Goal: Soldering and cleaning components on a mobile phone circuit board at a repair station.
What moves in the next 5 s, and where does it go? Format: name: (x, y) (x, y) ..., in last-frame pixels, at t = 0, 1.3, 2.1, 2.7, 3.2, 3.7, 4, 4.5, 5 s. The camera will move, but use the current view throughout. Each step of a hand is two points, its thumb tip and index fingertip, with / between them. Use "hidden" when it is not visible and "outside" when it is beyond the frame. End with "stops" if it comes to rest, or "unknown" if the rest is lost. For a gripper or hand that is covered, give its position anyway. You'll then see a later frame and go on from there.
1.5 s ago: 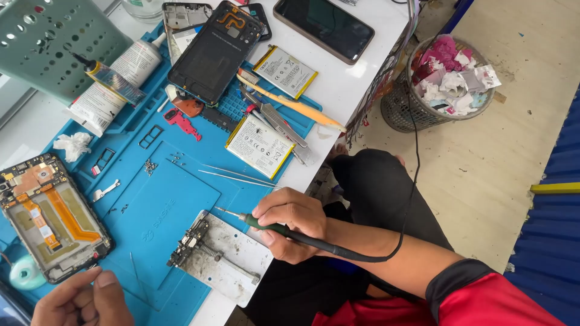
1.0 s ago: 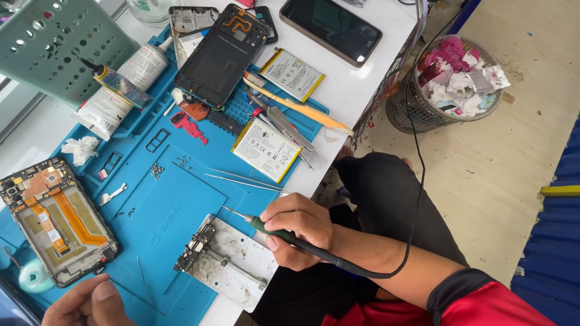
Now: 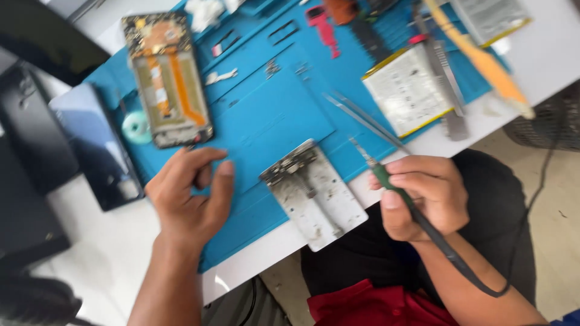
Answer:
green and black soldering iron: (401, 193) (400, 199) (399, 202) (397, 198) (406, 207) (404, 210) (399, 204) (400, 206) (396, 215)
thin piece of solder wire: hidden (227, 169) (230, 167) (226, 167) (194, 164) (210, 168) (220, 165) (232, 160) (249, 176)
left hand: (225, 161)/(223, 156) (223, 176)/(222, 186) (223, 184)/(216, 191) (228, 185)/(221, 181) (201, 184)/(193, 183) (213, 187)/(212, 183) (219, 187)/(217, 186) (217, 186)/(210, 190) (257, 220)/(251, 228)
right hand: (393, 191)/(398, 178) (387, 189)/(395, 179) (384, 190)/(392, 180) (384, 194)/(390, 180) (390, 195)/(389, 187) (389, 200)/(382, 186) (384, 194)/(382, 180) (381, 194)/(386, 180) (377, 207)/(377, 191)

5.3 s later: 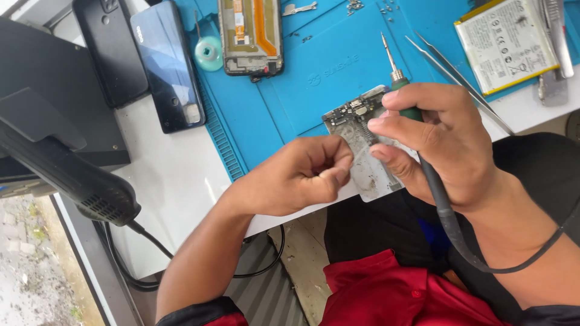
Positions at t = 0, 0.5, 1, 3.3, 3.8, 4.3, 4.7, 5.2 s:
green and black soldering iron: (420, 145) (422, 143) (451, 133) (475, 131) (481, 133) (481, 132) (470, 127) (457, 130)
thin piece of solder wire: (326, 128) (358, 151) (376, 145) hidden hidden hidden hidden hidden
left hand: (340, 176)/(330, 181) (329, 155)/(336, 158) (346, 151)/(343, 163) unknown
right hand: (380, 149)/(377, 122) (386, 138)/(378, 132) (418, 136)/(406, 128) (454, 114)/(444, 107) (457, 117)/(444, 107) (459, 123)/(442, 108) (447, 116)/(437, 106) (432, 121)/(424, 110)

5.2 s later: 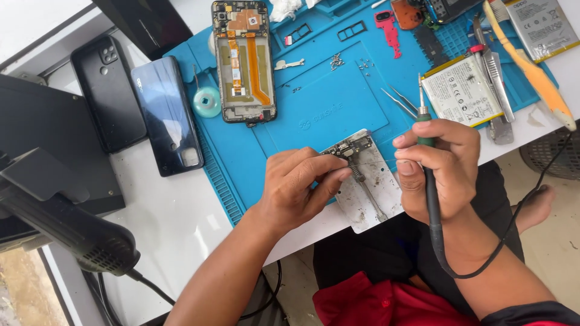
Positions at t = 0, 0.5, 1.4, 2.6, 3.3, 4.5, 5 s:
green and black soldering iron: (428, 169) (430, 171) (421, 178) (434, 186) (428, 184) stops
thin piece of solder wire: hidden (349, 171) (366, 175) (333, 154) stops
left hand: (348, 172)/(342, 164) (350, 177)/(340, 167) (357, 185)/(356, 175) (329, 157)/(323, 157) stops
right hand: (407, 163)/(400, 152) (412, 162)/(402, 151) (402, 172)/(392, 163) (396, 171)/(416, 167) (392, 171)/(407, 167) stops

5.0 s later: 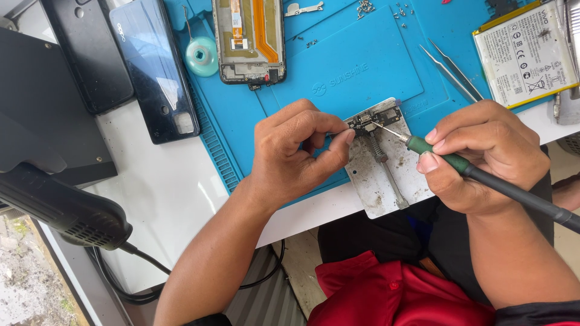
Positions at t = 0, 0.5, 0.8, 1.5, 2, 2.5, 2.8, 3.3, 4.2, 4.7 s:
green and black soldering iron: (465, 168) (465, 168) (464, 167) (465, 164) (505, 144) (539, 103) (492, 127) (486, 126) stops
right hand: (422, 149)/(442, 146) (422, 148)/(442, 146) (421, 150)/(440, 147) (424, 145)/(441, 144) (460, 138)/(500, 122) (516, 108)/(548, 93) (466, 128)/(509, 114) (457, 128)/(500, 116) stops

